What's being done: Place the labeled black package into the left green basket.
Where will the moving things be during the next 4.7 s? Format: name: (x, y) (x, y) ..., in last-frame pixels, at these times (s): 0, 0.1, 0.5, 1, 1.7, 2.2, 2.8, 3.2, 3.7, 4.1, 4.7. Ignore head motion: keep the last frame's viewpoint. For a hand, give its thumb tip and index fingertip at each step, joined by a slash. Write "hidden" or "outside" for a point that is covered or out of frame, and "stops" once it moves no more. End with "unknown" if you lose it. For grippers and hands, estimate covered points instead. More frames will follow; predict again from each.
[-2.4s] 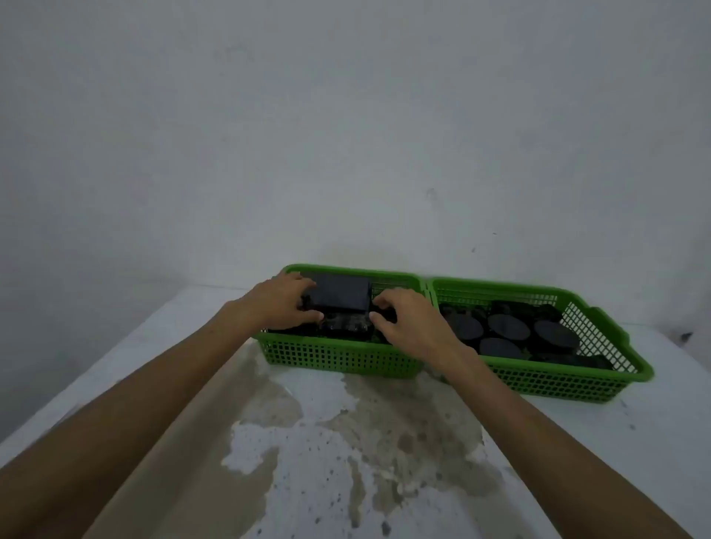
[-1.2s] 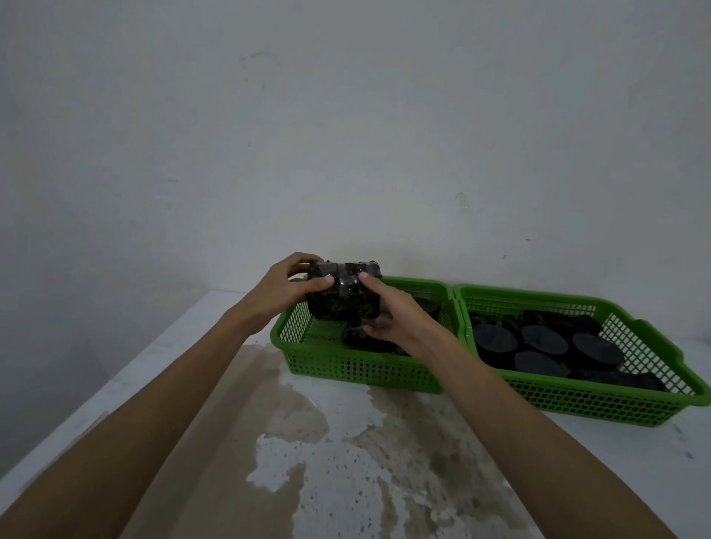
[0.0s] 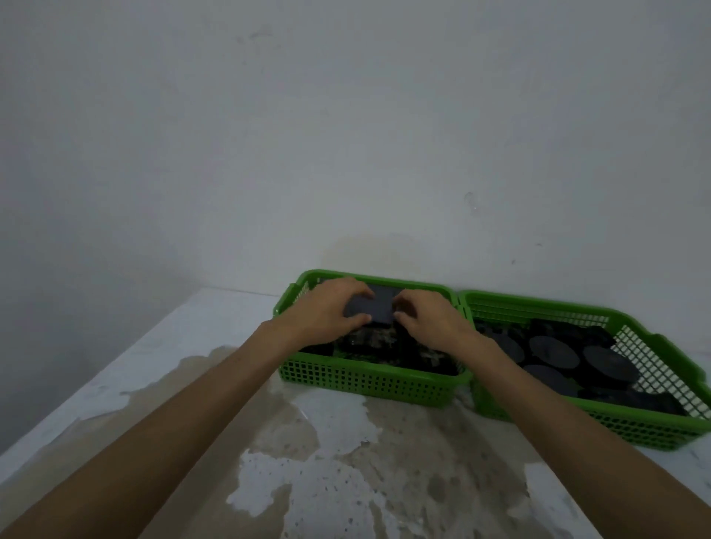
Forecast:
small oblong black package labeled B: (367, 341) (367, 341) (387, 345) (391, 323) (377, 305) (361, 339) (358, 341) (360, 341) (397, 349) (386, 334) (363, 341)
large rectangular black package labeled B: (371, 303) (371, 303) (371, 303) (371, 303) (366, 300) (363, 298) (355, 303) stops
left hand: (371, 316)/(372, 293) (386, 336)/(389, 313) (388, 352)/(395, 322) (405, 319)/(393, 297) (368, 294)/(354, 292) (353, 301)/(348, 277) (341, 308)/(337, 278) (350, 319)/(350, 291) (392, 355)/(391, 333) (373, 345)/(369, 307) (374, 385)/(372, 364)
right hand: (395, 311)/(394, 300) (412, 316)/(407, 311) (435, 319)/(427, 304) (436, 313)/(432, 294) (389, 329)/(389, 285) (376, 353)/(376, 328) (376, 358)/(395, 357) (386, 353)/(383, 345) (423, 365)/(415, 342) (392, 355)/(386, 314) (377, 357)/(377, 335)

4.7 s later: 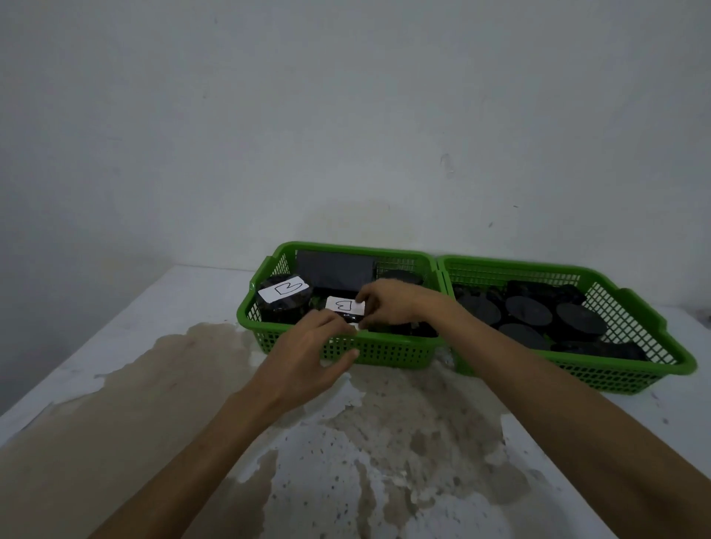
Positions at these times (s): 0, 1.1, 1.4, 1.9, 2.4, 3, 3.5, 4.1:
long black bottle-shaped package labeled B: hidden (417, 353) (409, 393) (408, 373) (429, 286) (406, 319) (403, 321) (398, 313)
left hand: (356, 350)/(353, 330) (383, 401)/(372, 384) (345, 365)/(371, 369) (379, 388)/(375, 358) (397, 413)/(384, 367) (402, 432)/(385, 386) (403, 433)/(389, 389) (386, 370)/(385, 347)
right hand: (360, 324)/(359, 303) (449, 341)/(417, 351) (434, 389)/(417, 395) (432, 381)/(431, 374) (414, 297)/(448, 267) (375, 306)/(408, 304) (381, 313)/(404, 310) (392, 318)/(421, 314)

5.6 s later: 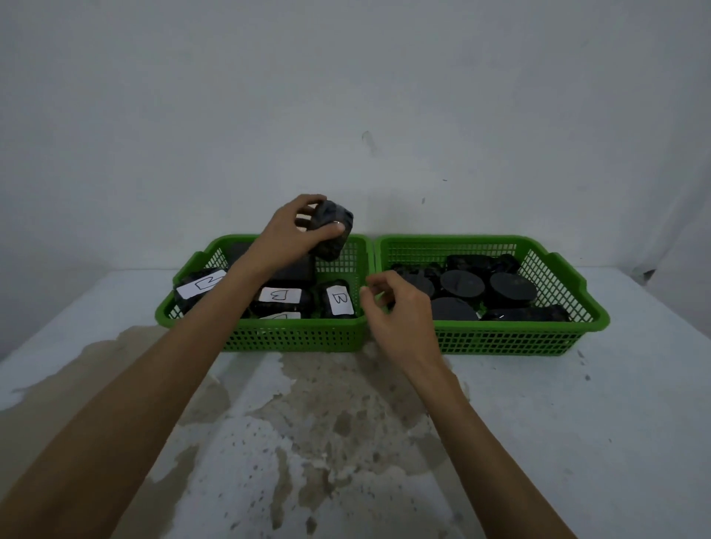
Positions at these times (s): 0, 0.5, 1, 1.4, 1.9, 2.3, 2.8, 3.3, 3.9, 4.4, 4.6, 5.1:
small round black package labeled B: (330, 229) (317, 283) (337, 255) (329, 253) (326, 263) (332, 265) (340, 267) stops
large rectangular black package labeled B: (287, 266) (287, 266) (287, 266) (287, 266) (287, 266) (287, 266) (262, 262) (277, 249) (340, 325) (349, 359) (347, 357) (294, 242)
left hand: (341, 225)/(329, 199) (295, 275)/(308, 261) (308, 289)/(301, 274) (373, 402)/(376, 365) (354, 445)/(361, 380) (356, 443)/(361, 383) (356, 443)/(360, 385) (357, 442)/(362, 381) (285, 349)/(316, 339) (302, 369)/(318, 354) (304, 364)/(314, 352) (259, 228)/(260, 228)
right hand: (363, 287)/(367, 280) (300, 309)/(335, 257) (322, 273)/(354, 233) (318, 263)/(347, 242) (316, 270)/(349, 265) (280, 263)/(315, 246) (271, 272)/(304, 248) (304, 260)/(317, 217) (390, 357)/(394, 330) (392, 374)/(423, 323) (387, 379)/(409, 330) (333, 246)/(345, 242)

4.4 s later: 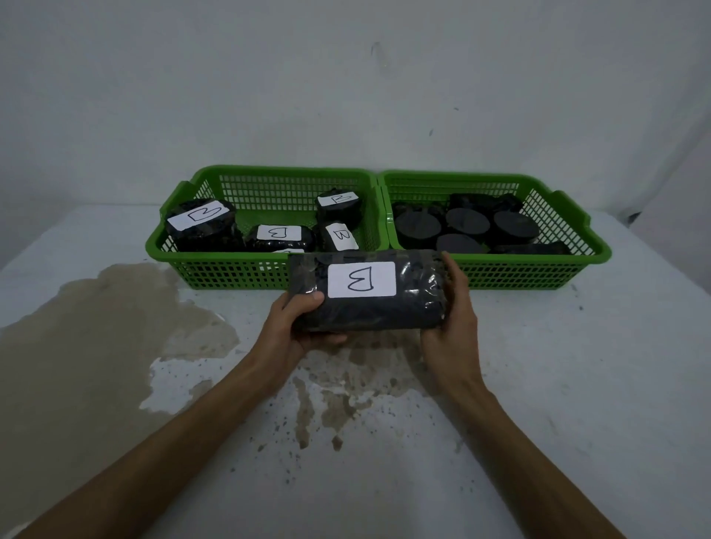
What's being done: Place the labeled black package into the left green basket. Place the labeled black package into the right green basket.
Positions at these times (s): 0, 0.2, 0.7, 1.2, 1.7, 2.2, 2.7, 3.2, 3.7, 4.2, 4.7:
large rectangular black package labeled B: (367, 291) (364, 289) (304, 165) (265, 184) (268, 202) stops
round black jar labeled A: (418, 227) (418, 227) (418, 227) (418, 227) (418, 227) (418, 227) (426, 229) (468, 207) (450, 320) (431, 316) (473, 295)
left hand: (324, 299)/(333, 286) (323, 295)/(328, 285) (265, 147)/(263, 149) (231, 186)/(218, 188) (257, 188)/(234, 189) (419, 228)/(423, 184) (417, 251)/(433, 213) (475, 243)/(464, 174) (433, 309)/(436, 281) (413, 331)/(399, 294) (427, 351)/(402, 298)
right hand: (409, 305)/(442, 254) (404, 310)/(427, 261) (348, 170)/(358, 169) (278, 182)/(302, 189) (294, 190)/(308, 195) (442, 222)/(446, 221) (455, 246)/(457, 247) (474, 281)/(481, 267) (421, 347)/(458, 287) (414, 352)/(462, 286) (436, 320)/(486, 269)

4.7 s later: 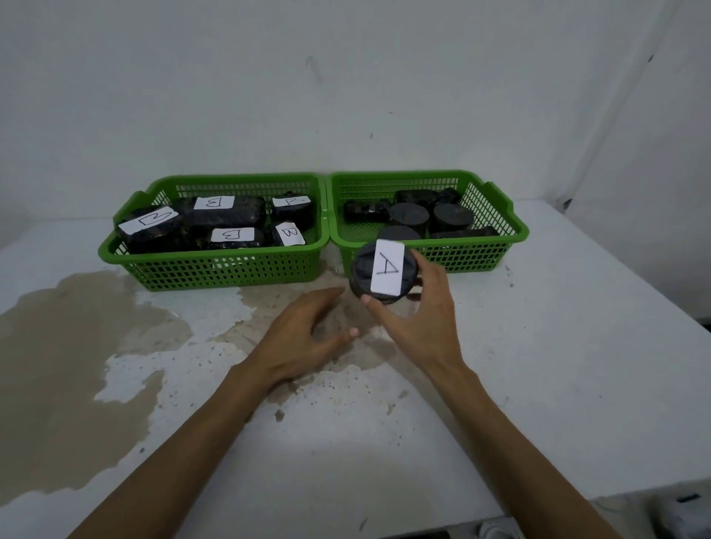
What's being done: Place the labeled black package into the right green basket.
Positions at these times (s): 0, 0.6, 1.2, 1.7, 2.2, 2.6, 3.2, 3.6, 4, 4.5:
round black jar labeled A: (384, 270) (362, 217) (363, 229) stops
round black jar labeled A: (399, 232) hidden hidden (400, 234) (408, 208) (395, 322) (396, 321) (408, 199) (399, 233) (403, 239)
left hand: (359, 327)/(342, 284) (361, 342)/(347, 301) stops
right hand: (365, 298)/(409, 251) (348, 228)/(378, 213) (356, 235)/(387, 222) (373, 241)/(401, 230) (397, 213)/(423, 181) (396, 345)/(409, 295) (386, 354)/(408, 290) (391, 229)/(420, 179) (385, 235)/(413, 226) (384, 220)/(413, 208)

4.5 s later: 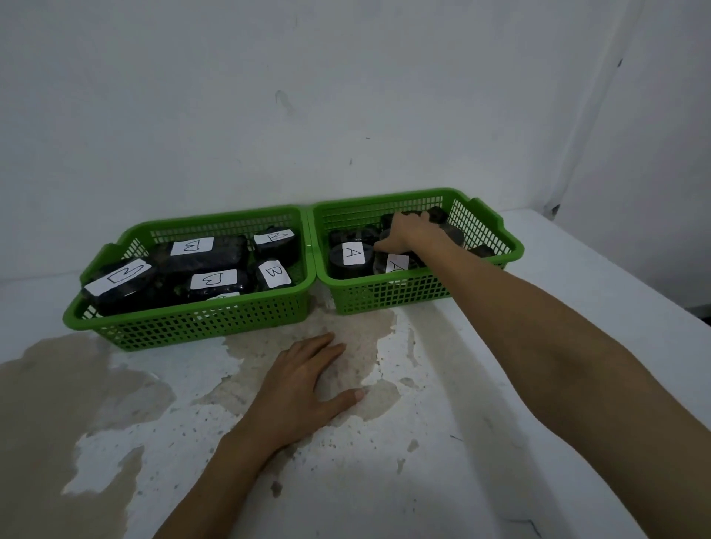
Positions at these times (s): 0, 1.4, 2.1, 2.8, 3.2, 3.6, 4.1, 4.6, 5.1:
round black jar labeled A: (396, 238) (371, 279) (372, 245) (389, 235) (398, 238) stops
round black jar labeled A: (451, 235) (451, 235) (451, 235) (442, 234) (438, 234) (439, 233) (461, 244) (423, 289) (435, 268)
left hand: (362, 390)/(345, 340) (351, 359)/(338, 326) (341, 221)/(362, 233) (408, 354)/(390, 348) (406, 359)/(392, 346) (406, 361)/(393, 346) (406, 334)/(402, 320) (415, 302)/(411, 284) (428, 268)/(413, 256)
right hand: (372, 247)/(401, 231) (360, 311)/(403, 247) (367, 273)/(389, 211) (378, 249)/(408, 240) (425, 242)/(443, 223) (426, 243)/(451, 226) (448, 270)/(478, 216) (449, 316)/(450, 276) (476, 281)/(467, 261)

